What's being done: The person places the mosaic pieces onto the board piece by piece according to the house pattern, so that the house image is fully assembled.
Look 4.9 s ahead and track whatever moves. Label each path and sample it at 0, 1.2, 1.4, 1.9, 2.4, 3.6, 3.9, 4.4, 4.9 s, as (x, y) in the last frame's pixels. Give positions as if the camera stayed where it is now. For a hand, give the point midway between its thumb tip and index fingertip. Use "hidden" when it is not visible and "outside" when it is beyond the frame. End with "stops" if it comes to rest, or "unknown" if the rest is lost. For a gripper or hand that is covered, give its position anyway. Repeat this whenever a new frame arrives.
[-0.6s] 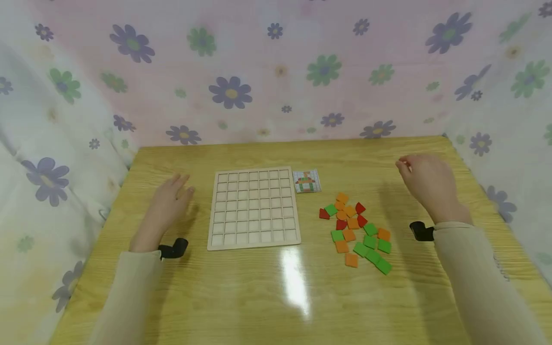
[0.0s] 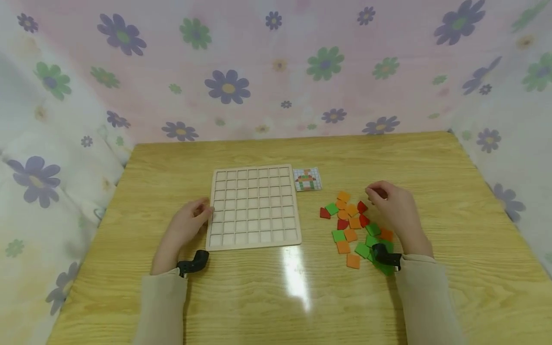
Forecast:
green square tile: (332, 209) (331, 205) (331, 198) (318, 195) (274, 205) (230, 234) stops
right hand: (372, 190) (334, 206) (333, 200) (320, 195) (276, 205) (233, 233) (233, 234) (235, 237) (239, 231)

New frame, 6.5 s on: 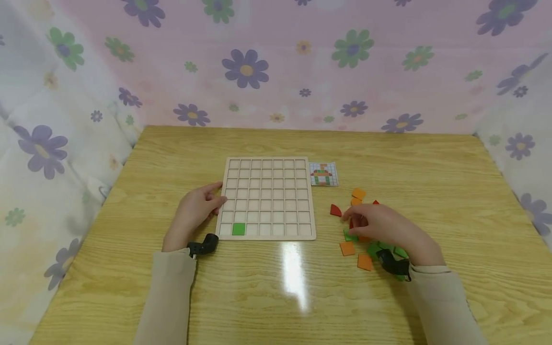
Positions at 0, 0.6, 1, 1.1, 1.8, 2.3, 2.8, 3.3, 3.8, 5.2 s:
green square tile: (349, 235) (350, 232) (349, 232) (347, 232) (341, 220) (318, 211) (281, 209) (258, 208) (252, 197) (239, 217)
right hand: (351, 230) (355, 235) (353, 236) (352, 236) (344, 227) (322, 218) (281, 214) (260, 205) (253, 195) (244, 210)

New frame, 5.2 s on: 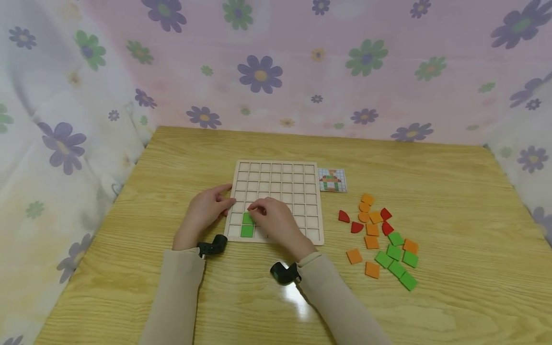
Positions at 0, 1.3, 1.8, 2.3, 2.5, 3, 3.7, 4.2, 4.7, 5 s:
green square tile: (396, 239) (396, 239) (396, 239) (396, 239) (396, 239) (397, 238) (396, 236) (396, 234) (393, 228) (392, 226)
right hand: (254, 212) (302, 225) (334, 224) (377, 223) (391, 226) (399, 233) (399, 236) (400, 236) (398, 231) (398, 229)

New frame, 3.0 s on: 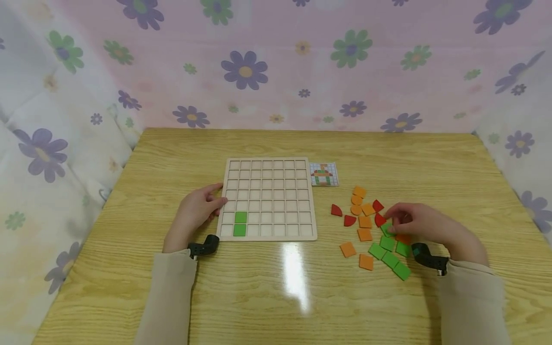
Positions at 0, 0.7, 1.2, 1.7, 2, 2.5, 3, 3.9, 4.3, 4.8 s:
green square tile: (388, 230) (387, 228) (388, 226) (384, 220) (383, 218) (380, 218) (359, 208) (304, 199) (281, 198) (255, 199)
right hand: (391, 225) (390, 228) (392, 228) (390, 222) (390, 220) (384, 216) (363, 207) (306, 199) (285, 199) (259, 199)

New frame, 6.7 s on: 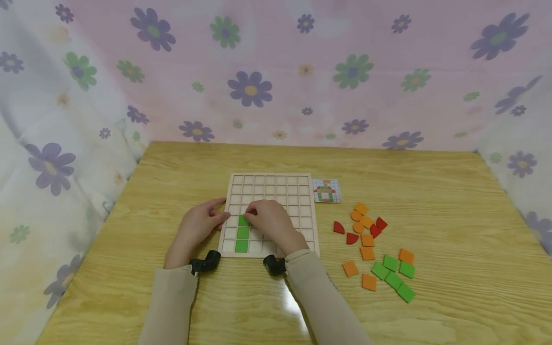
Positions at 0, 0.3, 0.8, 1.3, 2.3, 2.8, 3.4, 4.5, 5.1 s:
orange square tile: (367, 222) (367, 222) (367, 222) (367, 222) hidden hidden (366, 220) (365, 212) (319, 205)
right hand: (248, 218) (249, 219) (247, 222) (254, 232) (318, 215) (353, 209) (370, 221) (370, 212) (322, 208)

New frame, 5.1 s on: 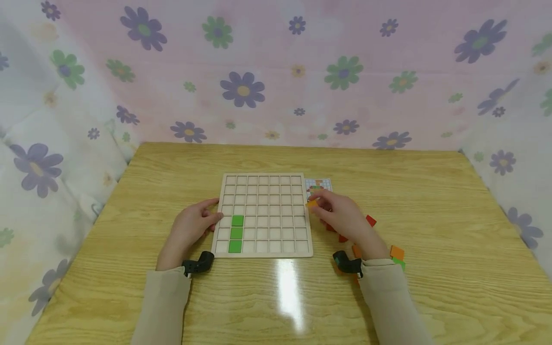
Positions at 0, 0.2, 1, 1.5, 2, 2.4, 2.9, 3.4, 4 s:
orange square tile: (312, 204) (303, 207) (266, 229) (254, 238) (250, 243) stops
right hand: (315, 207) (305, 210) (271, 230) (259, 240) (256, 246) (256, 248) (258, 241) (268, 236) (261, 245)

